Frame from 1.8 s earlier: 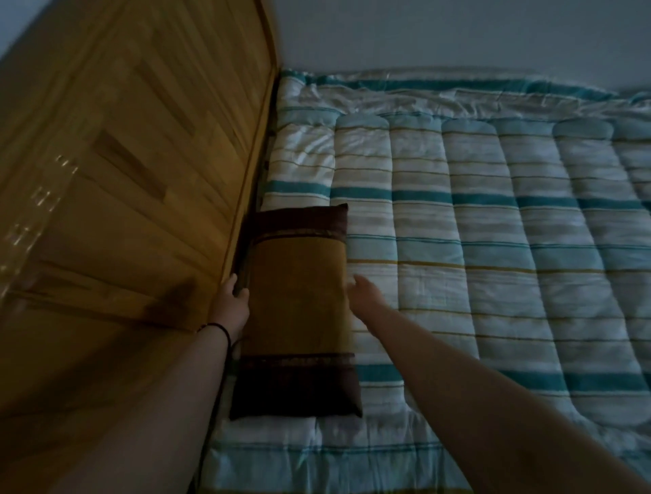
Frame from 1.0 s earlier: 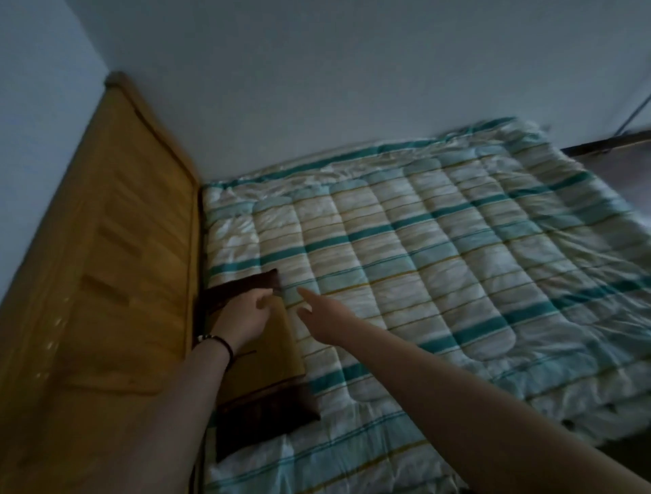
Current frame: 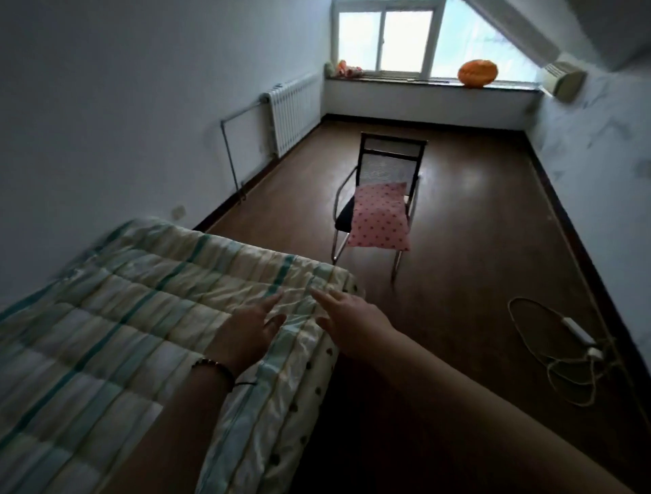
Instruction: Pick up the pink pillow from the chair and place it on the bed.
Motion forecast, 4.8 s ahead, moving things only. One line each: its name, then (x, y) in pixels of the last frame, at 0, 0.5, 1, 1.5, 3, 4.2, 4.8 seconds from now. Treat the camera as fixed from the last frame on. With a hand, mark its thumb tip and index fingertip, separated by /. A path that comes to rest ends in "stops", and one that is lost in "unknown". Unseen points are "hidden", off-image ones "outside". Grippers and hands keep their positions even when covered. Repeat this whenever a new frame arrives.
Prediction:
pink pillow with red hearts: (380, 215) (380, 215) (380, 215) (380, 215) (382, 205) (330, 210) (277, 298)
left hand: (285, 315)/(285, 290) (354, 215)/(357, 196) (398, 172)/(397, 158) (387, 166)/(379, 160) (376, 187)/(374, 190) (338, 175)/(336, 176) (285, 238)/(276, 246)
right hand: (316, 315)/(309, 280) (390, 217)/(388, 193) (418, 172)/(415, 158) (409, 166)/(405, 156) (390, 188)/(390, 192) (353, 164)/(354, 167) (296, 222)/(296, 223)

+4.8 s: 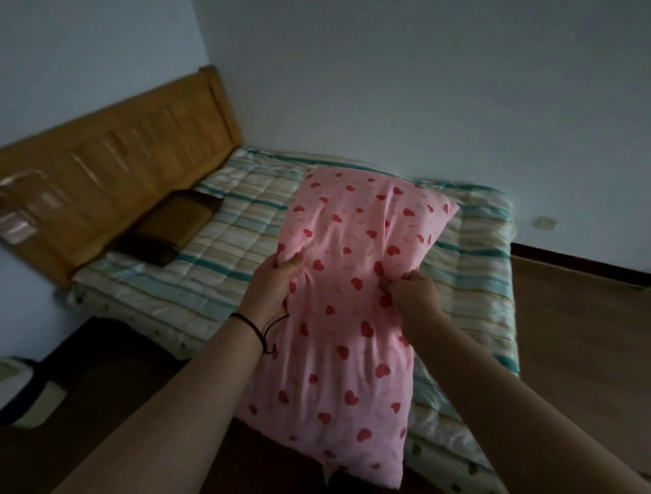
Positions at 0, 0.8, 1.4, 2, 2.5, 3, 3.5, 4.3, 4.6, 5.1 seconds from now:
pink pillow with red hearts: (344, 311) (200, 268) (190, 243) (206, 221) (231, 161) (236, 176) stops
left hand: (304, 252)/(307, 252) (111, 201)/(115, 202) (111, 165)/(113, 172) (146, 142)/(148, 147) (162, 97)/(164, 101) (167, 144)/(172, 146) (167, 193)/(166, 191) (161, 214)/(156, 215) (163, 222)/(165, 214) (153, 225)/(158, 218)
right hand: (378, 277)/(380, 278) (169, 203)/(168, 204) (154, 177)/(154, 179) (180, 153)/(180, 153) (192, 107)/(202, 102) (182, 160)/(187, 160) (186, 205)/(194, 206) (182, 228)/(193, 229) (173, 230)/(179, 220) (169, 232)/(173, 225)

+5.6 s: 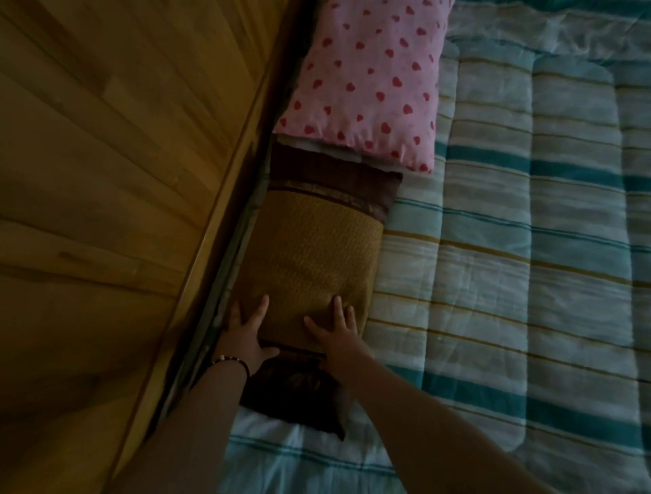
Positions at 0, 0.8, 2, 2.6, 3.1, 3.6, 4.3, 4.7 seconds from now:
teal and white striped quilt: (529, 255) (513, 283) (509, 397) (551, 434) (577, 470) outside outside outside
left hand: (278, 349)/(264, 295) (178, 402)/(178, 400) (209, 437)/(220, 408) (212, 435)/(208, 427) (215, 432)/(201, 413) outside/(263, 493) outside outside
right hand: (326, 362)/(304, 316) (322, 367)/(307, 324) (322, 475)/(329, 412) (321, 472)/(324, 432) outside/(331, 488) outside outside outside

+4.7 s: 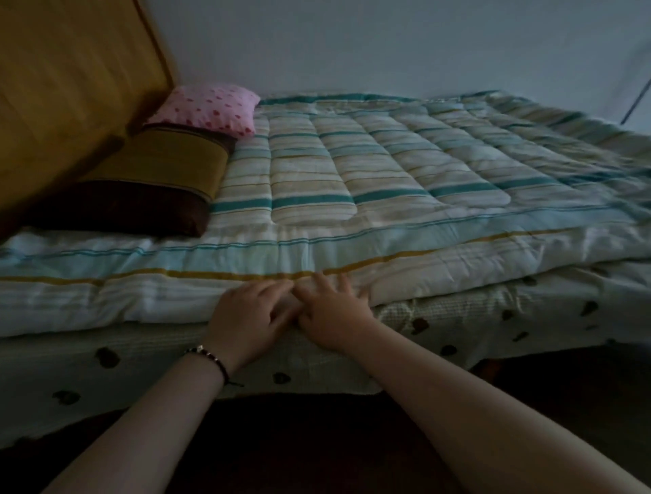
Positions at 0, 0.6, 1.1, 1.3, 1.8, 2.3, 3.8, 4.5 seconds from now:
teal and white striped quilt: (392, 173) (419, 171) (448, 176) (460, 174) (473, 168) (493, 173) (538, 144) (568, 141)
left hand: (299, 309)/(286, 292) (368, 332)/(353, 285) (405, 352)/(378, 287) (472, 333)/(443, 259) (447, 323)/(453, 283) (544, 320)/(523, 249) outside/(638, 238) outside/(646, 237)
right hand: (298, 312)/(295, 280) (356, 314)/(352, 266) (435, 332)/(416, 286) (452, 317)/(444, 257) (487, 332)/(472, 279) (534, 318)/(533, 254) (640, 244)/(633, 234) (645, 246)/(630, 246)

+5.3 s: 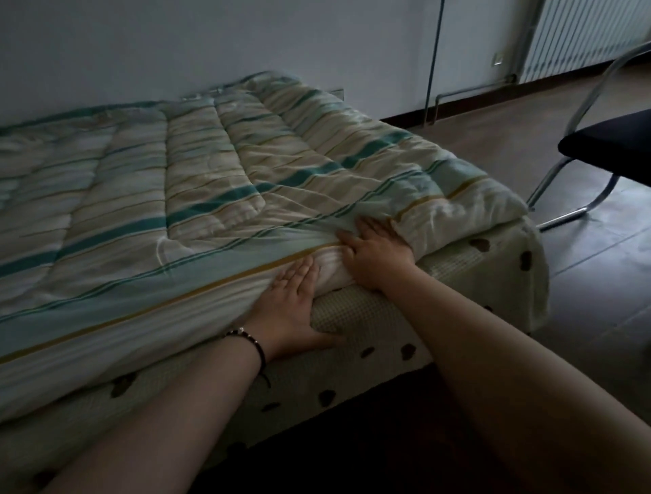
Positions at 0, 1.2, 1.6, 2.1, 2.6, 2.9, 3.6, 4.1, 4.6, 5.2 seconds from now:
teal and white striped quilt: (142, 194) (171, 163) (204, 156) (221, 182) (305, 177) (326, 180) (267, 186) (180, 206) (142, 214) (70, 223)
left hand: (345, 337)/(316, 256) (387, 277)/(374, 239) (386, 276)/(372, 240) (405, 289)/(382, 242) (479, 278)/(481, 234) (498, 261)/(480, 246) (448, 249)/(429, 228) (423, 261)/(421, 243) (308, 270)/(312, 267) (110, 369)/(134, 348)
right hand: (343, 243)/(338, 225) (409, 214)/(408, 199) (407, 218)/(409, 201) (467, 202)/(468, 183) (511, 212)/(508, 190) (520, 259)/(521, 252) (540, 215)/(533, 188) (432, 233)/(419, 212) (419, 227)/(396, 223) (257, 315)/(228, 293)

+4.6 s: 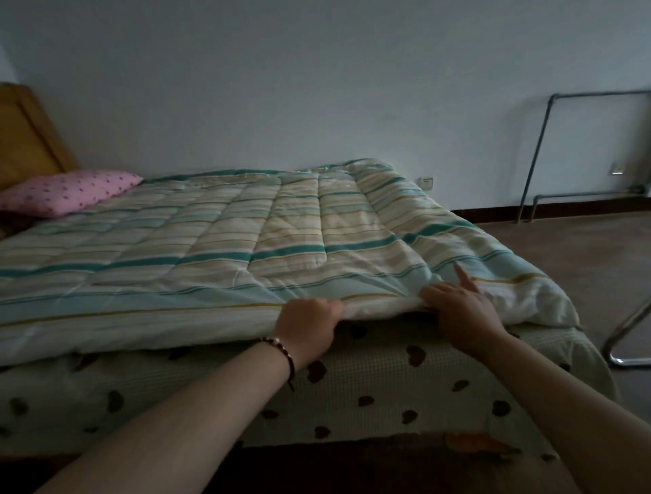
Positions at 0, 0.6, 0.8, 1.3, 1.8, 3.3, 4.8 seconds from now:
teal and white striped quilt: (229, 239) (192, 237) (171, 242) (138, 240) (100, 242) (209, 234) (359, 192)
left hand: (327, 309)/(333, 309) (176, 337)/(195, 330) (168, 345)/(181, 344) (35, 353)/(55, 322) outside/(6, 364) (305, 344)/(319, 324) (556, 289)/(534, 284)
right hand: (431, 299)/(413, 291) (280, 334)/(266, 311) (292, 357)/(280, 342) (122, 364)/(129, 315) (98, 362)/(110, 357) (333, 310)/(335, 297) (544, 296)/(547, 289)

